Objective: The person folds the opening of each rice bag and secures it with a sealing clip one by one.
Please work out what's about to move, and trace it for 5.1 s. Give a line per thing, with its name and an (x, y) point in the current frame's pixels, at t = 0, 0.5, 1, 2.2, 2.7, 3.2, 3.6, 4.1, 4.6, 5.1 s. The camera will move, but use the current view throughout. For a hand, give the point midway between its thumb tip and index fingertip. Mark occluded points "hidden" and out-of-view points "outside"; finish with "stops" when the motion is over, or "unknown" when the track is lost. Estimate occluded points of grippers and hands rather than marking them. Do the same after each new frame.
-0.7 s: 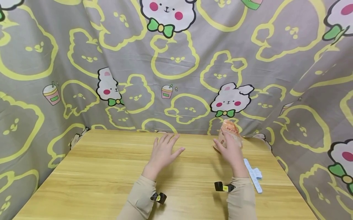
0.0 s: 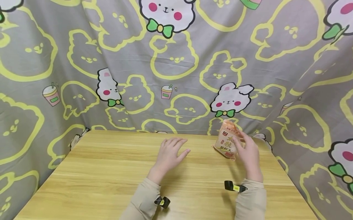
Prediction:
orange and white rice bag: (228, 139) (226, 140) (226, 139) (226, 140) (226, 140) (227, 140) (226, 140) (223, 141) (221, 141) (218, 141)
left hand: (189, 146) (191, 147) (194, 147) (207, 142) (209, 141) (212, 143) (211, 143) (210, 144) (212, 143) (210, 141)
right hand: (238, 134) (242, 138) (241, 141) (241, 142) (241, 145) (241, 144) (238, 143) (236, 141) (233, 141) (231, 140)

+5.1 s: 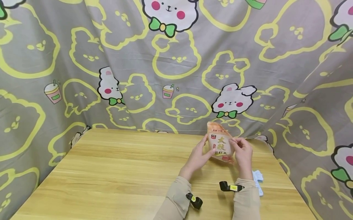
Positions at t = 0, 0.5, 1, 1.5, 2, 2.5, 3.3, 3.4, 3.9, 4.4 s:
orange and white rice bag: (220, 142) (214, 140) (212, 140) (207, 139) (201, 139) (197, 139) (191, 141) (190, 141) (188, 144) (185, 146)
left hand: (211, 142) (207, 138) (205, 136) (199, 134) (193, 134) (188, 133) (183, 135) (183, 135) (180, 138) (178, 139)
right hand: (232, 141) (227, 139) (225, 138) (220, 137) (214, 137) (210, 137) (204, 139) (203, 140) (200, 143) (197, 144)

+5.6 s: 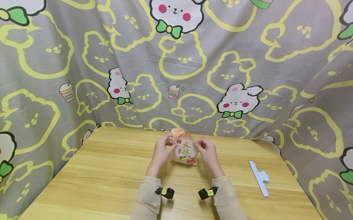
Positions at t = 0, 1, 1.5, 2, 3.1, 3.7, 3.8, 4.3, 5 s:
left hand: (177, 142) (175, 145) (177, 145) (178, 145) (181, 136) (185, 137) stops

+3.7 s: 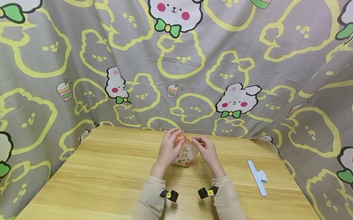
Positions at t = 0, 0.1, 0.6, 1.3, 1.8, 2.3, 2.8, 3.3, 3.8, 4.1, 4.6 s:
right hand: (192, 140) (192, 140) (191, 141) (189, 142) (188, 142) (188, 142) (187, 143) (185, 142) (186, 143) (185, 143) (188, 145)

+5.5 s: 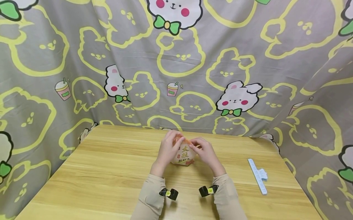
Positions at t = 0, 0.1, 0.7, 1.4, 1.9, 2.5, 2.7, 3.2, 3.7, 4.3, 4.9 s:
right hand: (189, 145) (190, 145) (191, 147) (193, 149) (194, 150) (196, 151) (196, 151) (197, 151) (197, 146) (189, 140) (187, 139)

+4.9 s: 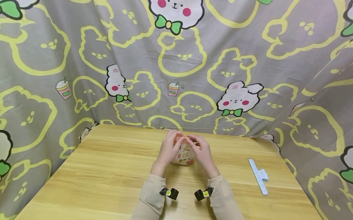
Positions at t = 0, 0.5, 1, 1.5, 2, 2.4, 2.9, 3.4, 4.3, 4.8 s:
right hand: (188, 139) (186, 139) (186, 140) (186, 141) (187, 141) (190, 142) (192, 144) (195, 147) (197, 150) (197, 149)

